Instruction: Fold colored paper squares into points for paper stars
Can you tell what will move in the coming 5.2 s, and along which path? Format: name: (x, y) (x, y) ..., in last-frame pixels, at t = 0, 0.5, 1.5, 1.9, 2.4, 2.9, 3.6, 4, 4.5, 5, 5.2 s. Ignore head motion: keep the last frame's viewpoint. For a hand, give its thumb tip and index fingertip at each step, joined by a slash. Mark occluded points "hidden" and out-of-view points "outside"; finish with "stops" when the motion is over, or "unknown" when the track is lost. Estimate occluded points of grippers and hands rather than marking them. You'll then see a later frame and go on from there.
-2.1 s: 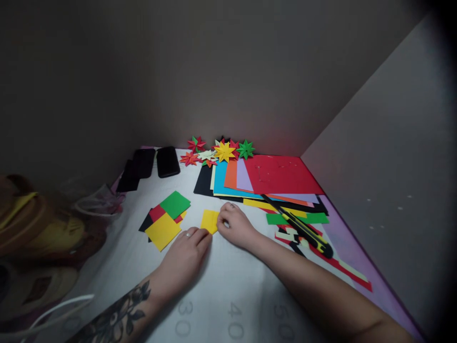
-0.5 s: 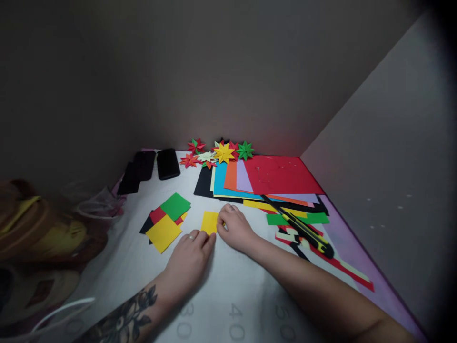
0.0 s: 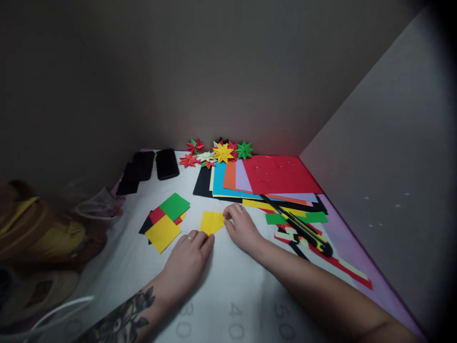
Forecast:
small yellow paper square: (211, 223) (212, 222) (209, 222) (209, 222) (209, 221) (209, 221) (209, 232) (222, 239) (215, 221) stops
left hand: (206, 249)/(213, 241) (193, 236)/(208, 223) (202, 226)/(202, 231) (202, 225)/(202, 230) (201, 226)/(201, 229) (197, 225)/(202, 225) (191, 223)/(200, 223) (207, 235)/(215, 237) (203, 229)/(205, 223) (205, 231)/(205, 229) (205, 231)/(204, 232)
right hand: (229, 220)/(223, 219) (227, 236)/(213, 237) (221, 241)/(210, 240) (222, 240)/(208, 238) (223, 240)/(207, 237) (219, 241)/(202, 234) (223, 235)/(215, 235) (222, 230)/(217, 220) (224, 225)/(217, 223) (222, 228)/(224, 224) (221, 227)/(228, 227)

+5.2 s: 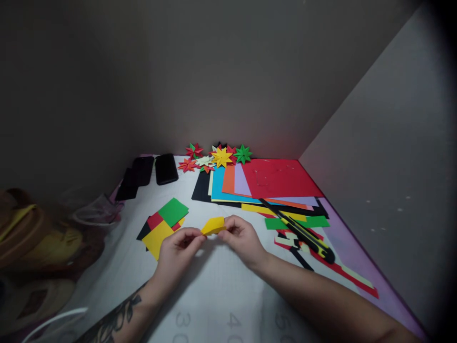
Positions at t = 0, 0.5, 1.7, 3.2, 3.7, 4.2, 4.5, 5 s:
small yellow paper square: (213, 226) (214, 231) (214, 232) (213, 238) (212, 240) (214, 237) stops
right hand: (218, 233)/(226, 232) (219, 234)/(227, 238) (219, 235)/(227, 238) (216, 233)/(217, 236) (214, 237)/(214, 242) (217, 228)/(216, 235) (217, 228)/(215, 235) (214, 239)/(211, 236)

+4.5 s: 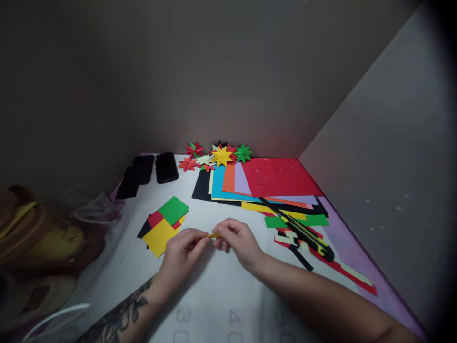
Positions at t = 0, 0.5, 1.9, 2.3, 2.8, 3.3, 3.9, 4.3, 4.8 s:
left hand: (206, 240)/(208, 241) (206, 241)/(208, 243) (206, 240)/(202, 233) (203, 241)/(205, 240) (201, 243)/(202, 248) (203, 244)/(203, 249) (206, 243)/(205, 249) (200, 237)/(200, 243) (198, 239)/(201, 239)
right hand: (217, 227)/(216, 234) (214, 238)/(212, 234) (224, 235)/(221, 239) (224, 238)/(220, 240) (225, 235)/(223, 239) (223, 232)/(223, 240) (214, 245)/(216, 232) (220, 235)/(225, 222) (222, 238)/(218, 234)

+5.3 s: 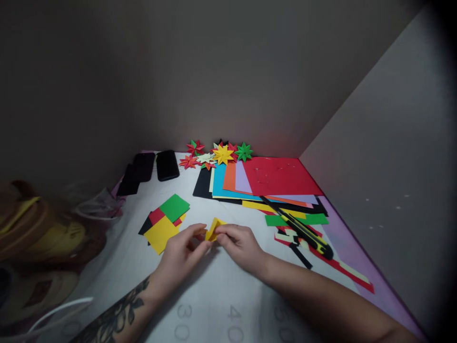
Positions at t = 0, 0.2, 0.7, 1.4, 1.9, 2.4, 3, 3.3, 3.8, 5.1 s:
left hand: (208, 242)/(206, 229) (204, 238)/(203, 227) (203, 237)/(201, 219) (207, 255)/(215, 251) (207, 255)/(217, 253) (209, 255)/(218, 248) (208, 256)/(217, 250) (209, 259)/(217, 253) (209, 268)/(215, 262) (210, 236)/(212, 238)
right hand: (218, 236)/(211, 235) (218, 236)/(210, 236) (218, 238)/(213, 242) (220, 233)/(219, 235) (218, 227)/(218, 230) (218, 225)/(217, 228) (216, 226)/(217, 228) (219, 223)/(220, 222) (226, 237)/(216, 242) (229, 246)/(216, 245)

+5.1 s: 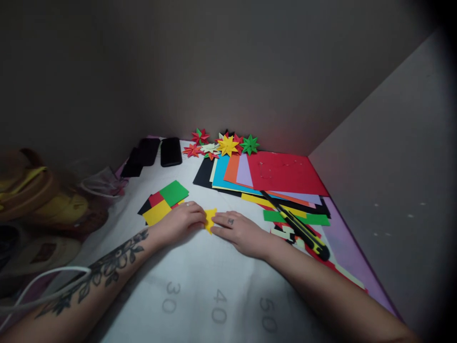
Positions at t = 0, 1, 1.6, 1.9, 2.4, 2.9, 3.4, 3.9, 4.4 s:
small yellow paper square: (211, 219) (213, 217) (214, 218) (214, 218) (212, 217) (211, 217) (211, 216) (220, 211) (217, 215)
left hand: (205, 223)/(207, 224) (209, 216)/(207, 219) (211, 214)/(209, 218) (212, 214)/(209, 218) (209, 211)/(204, 205) (201, 201)/(203, 199) (207, 216)/(208, 215) (216, 213)/(210, 214) (219, 219)/(214, 208)

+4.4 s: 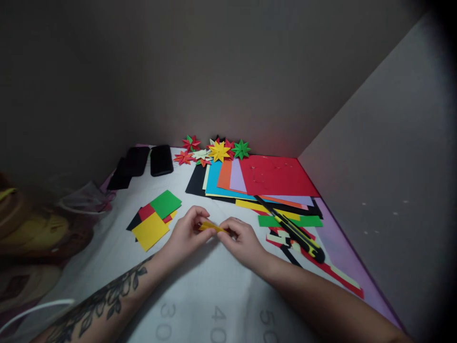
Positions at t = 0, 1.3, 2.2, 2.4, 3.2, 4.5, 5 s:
right hand: (220, 232)/(221, 238) (224, 232)/(223, 234) (222, 228)/(228, 221) (224, 225)/(229, 218) (225, 226)/(221, 228) (226, 223)/(228, 220) (223, 231)/(218, 231)

